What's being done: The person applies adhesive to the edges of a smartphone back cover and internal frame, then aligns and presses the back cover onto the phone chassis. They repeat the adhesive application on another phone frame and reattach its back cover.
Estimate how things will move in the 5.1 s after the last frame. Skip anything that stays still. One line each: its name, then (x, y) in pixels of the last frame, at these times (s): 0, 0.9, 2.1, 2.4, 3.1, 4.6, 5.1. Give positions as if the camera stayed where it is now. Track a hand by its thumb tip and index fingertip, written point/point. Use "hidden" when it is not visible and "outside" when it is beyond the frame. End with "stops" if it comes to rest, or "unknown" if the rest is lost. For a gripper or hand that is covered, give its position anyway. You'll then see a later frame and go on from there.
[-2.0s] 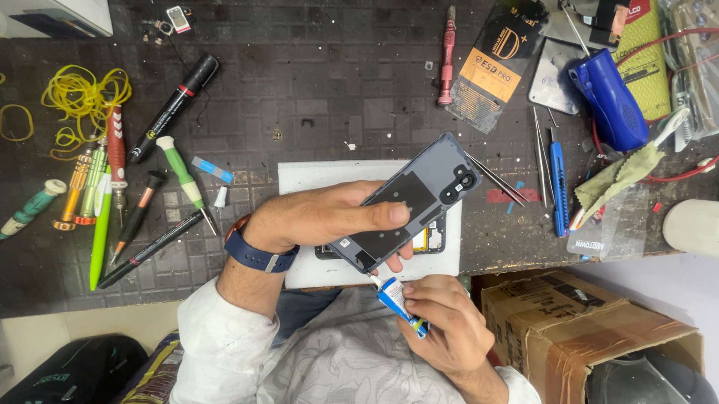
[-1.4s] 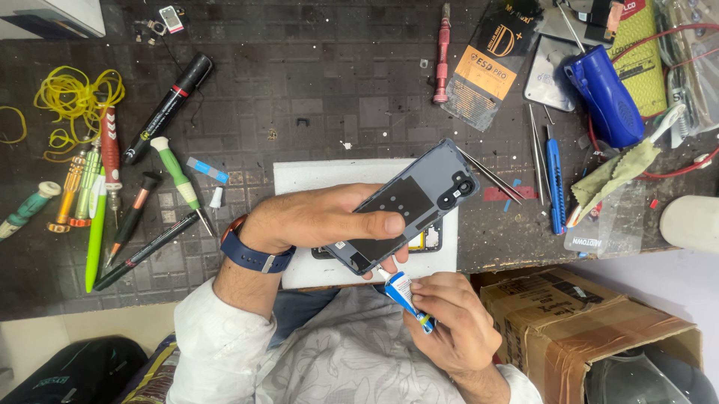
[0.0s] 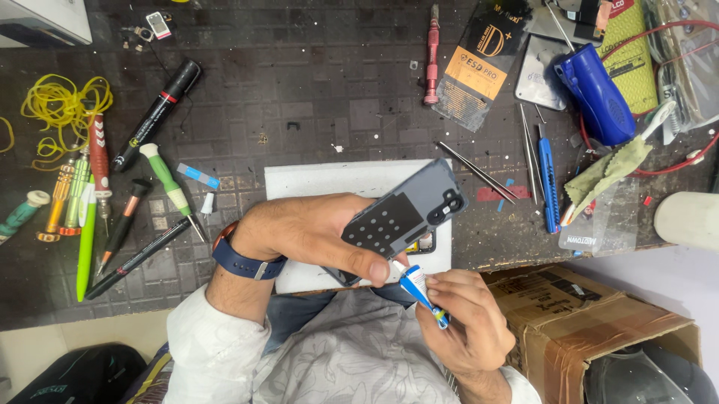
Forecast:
dark phone back cover: (393, 220) (395, 223) (397, 226) (396, 227) (394, 228) (416, 186) (360, 172)
blue and white glue tube: (420, 292) (446, 283) (478, 269) (484, 267) (539, 302) (553, 199) (477, 213)
left hand: (380, 279)/(397, 263) (363, 303)/(388, 275) (369, 295)/(387, 278) (368, 294)/(386, 277) (365, 289)/(401, 266) (378, 284)/(421, 148) (347, 184)/(407, 157)
right hand: (420, 293)/(438, 289) (446, 279)/(465, 280) (477, 266)/(499, 272) (486, 261)/(505, 269) (541, 308)/(549, 295) (564, 202)/(542, 194) (494, 221)/(467, 209)

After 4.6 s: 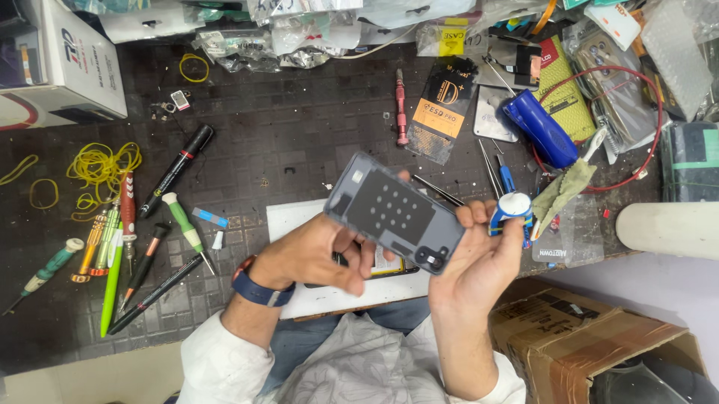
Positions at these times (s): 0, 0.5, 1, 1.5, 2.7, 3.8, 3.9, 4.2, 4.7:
dark phone back cover: (393, 213) (343, 203) (332, 195) (339, 199) stops
blue and white glue tube: (512, 215) (447, 232) (431, 287) (442, 278) (426, 281) (407, 294) (404, 295) stops
left hand: (363, 294)/(394, 182) (330, 211)/(383, 190) (331, 195)/(374, 187) (378, 229)/(382, 194) (383, 237)/(385, 199) (385, 247)/(386, 200) (386, 251)/(386, 199) (386, 273)/(389, 200) (386, 269)/(388, 196)
right hand: (522, 217)/(502, 212) (462, 237)/(438, 229) (425, 293)/(447, 284) (438, 283)/(454, 278) (426, 286)/(438, 280) (402, 297)/(421, 290) (400, 295)/(417, 291) stops

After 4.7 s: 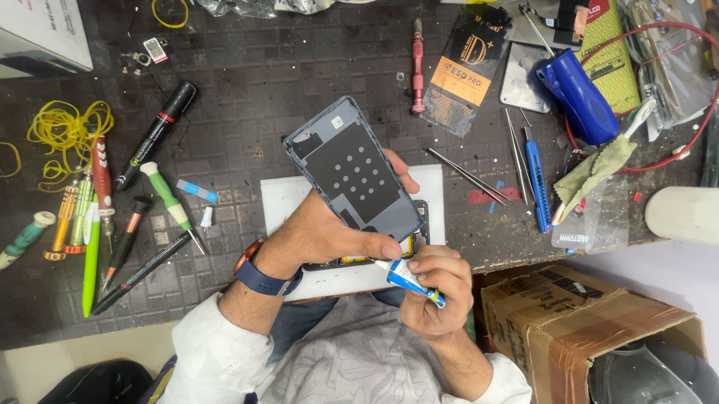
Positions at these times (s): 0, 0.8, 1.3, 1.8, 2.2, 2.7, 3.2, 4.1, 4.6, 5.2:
dark phone back cover: (353, 174) (353, 173) (353, 173) (360, 176) (363, 181) (369, 188) (374, 193) (381, 202) (383, 207) (384, 209)
blue and white glue tube: (410, 281) (434, 272) (451, 256) (451, 251) (448, 245) (444, 236) (444, 222) (444, 197) (444, 177) (420, 185)
left hand: (398, 255)/(403, 172) (398, 255)/(403, 173) (398, 253)/(404, 172) (401, 258)/(409, 179) (404, 266)/(413, 190) (404, 273)/(415, 193) (409, 279)/(419, 203) (409, 292)/(420, 216) (410, 294)/(423, 223) (409, 293)/(420, 213)
right hand: (405, 281)/(424, 274) (431, 273)/(449, 267) (450, 258)/(469, 255) (450, 248)/(468, 250) (448, 241)/(464, 244) (442, 233)/(462, 236) (445, 219)/(463, 224) (446, 192)/(464, 199) (447, 173)/(466, 180) (420, 181)/(443, 185)

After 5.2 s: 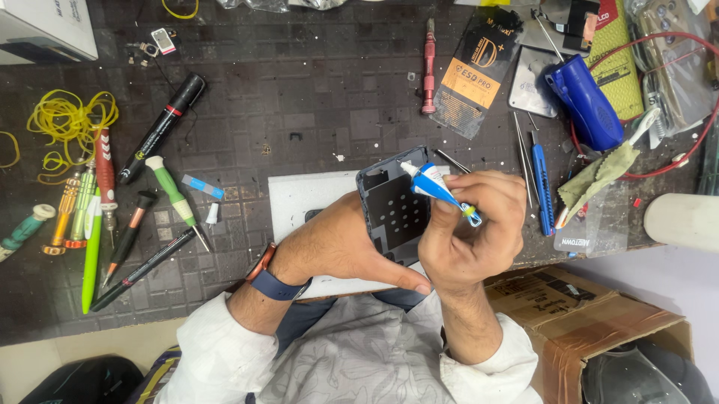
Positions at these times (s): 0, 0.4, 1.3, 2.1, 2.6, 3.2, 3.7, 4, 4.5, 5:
dark phone back cover: (395, 210) (395, 211) (395, 204) (382, 192) (378, 184) (376, 184) (374, 183) (373, 180) (374, 185) (363, 183)
blue and white glue tube: (438, 189) (427, 195) (409, 231) (408, 265) (412, 269) (418, 276) (419, 285) (421, 287) (449, 286) (506, 228)
left hand: (419, 296)/(431, 215) (417, 299)/(428, 216) (407, 314)/(432, 220) (387, 314)/(430, 210) (361, 307)/(419, 189) (362, 298)/(420, 182) (363, 295)/(419, 178) (364, 290)/(419, 176) (362, 291)/(417, 182) (334, 279)/(409, 164)
right hand: (439, 185)/(461, 190) (424, 194)/(449, 197) (409, 223)/(432, 224) (408, 263)/(427, 259) (413, 270)/(431, 266) (416, 275)/(437, 273) (419, 282)/(437, 282) (421, 286)/(439, 283) (447, 282)/(464, 281) (532, 226)/(537, 212)

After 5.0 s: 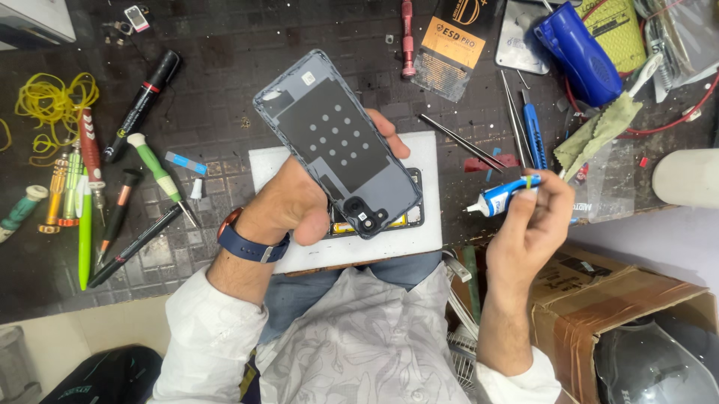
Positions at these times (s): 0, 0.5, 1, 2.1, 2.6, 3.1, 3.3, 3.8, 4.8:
dark phone back cover: (337, 143) (241, 171) (230, 270) (442, 332) (535, 334) (485, 315) (445, 308) (331, 227) (333, 205)
blue and white glue tube: (503, 195) (511, 182) (494, 167) (471, 157) stops
left hand: (306, 236)/(389, 126) (186, 261)/(279, 143) (255, 369)/(247, 218) (448, 261)/(441, 296) (405, 371)/(413, 351) (353, 346)/(347, 332) (335, 352)/(324, 337) (289, 287)/(253, 201) (299, 245)/(283, 179)
right hand: (528, 190)/(533, 176) (528, 182)/(537, 163) (497, 185)/(542, 162) (523, 343)/(496, 329) (561, 332)/(531, 306) (497, 288)/(465, 274) (427, 328)/(443, 264) (337, 261)/(324, 204) (341, 240)/(317, 191)

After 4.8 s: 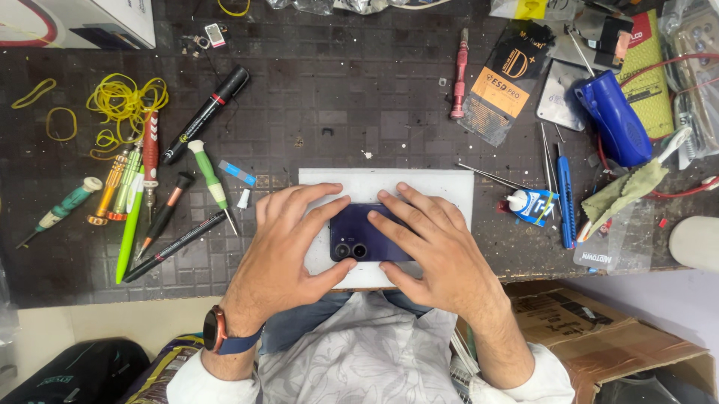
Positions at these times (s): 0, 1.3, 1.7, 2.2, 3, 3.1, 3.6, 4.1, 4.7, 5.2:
dark phone back cover: (388, 232) (396, 233) (399, 233) (399, 232) (403, 234) (402, 233) (401, 234) (403, 259) (437, 270) (438, 277)
phone chassis with battery: hidden hidden hidden hidden hidden hidden hidden (412, 266) (451, 280) (453, 284)
left hand: (350, 268)/(346, 202) (392, 270)/(376, 226) (395, 269)/(400, 208) (396, 267)/(400, 206) (405, 277)/(400, 210) (410, 281)/(403, 211) (400, 254)/(392, 196) (409, 277)/(389, 253) (396, 277)/(402, 249) (392, 286)/(401, 250)
right hand: (387, 266)/(373, 216) (411, 284)/(416, 234) (390, 293)/(420, 227) (390, 289)/(422, 222) (402, 279)/(442, 222) (404, 277)/(438, 220) (417, 267)/(436, 201) (444, 266)/(439, 248) (479, 290)/(484, 239) (484, 305)/(488, 245)

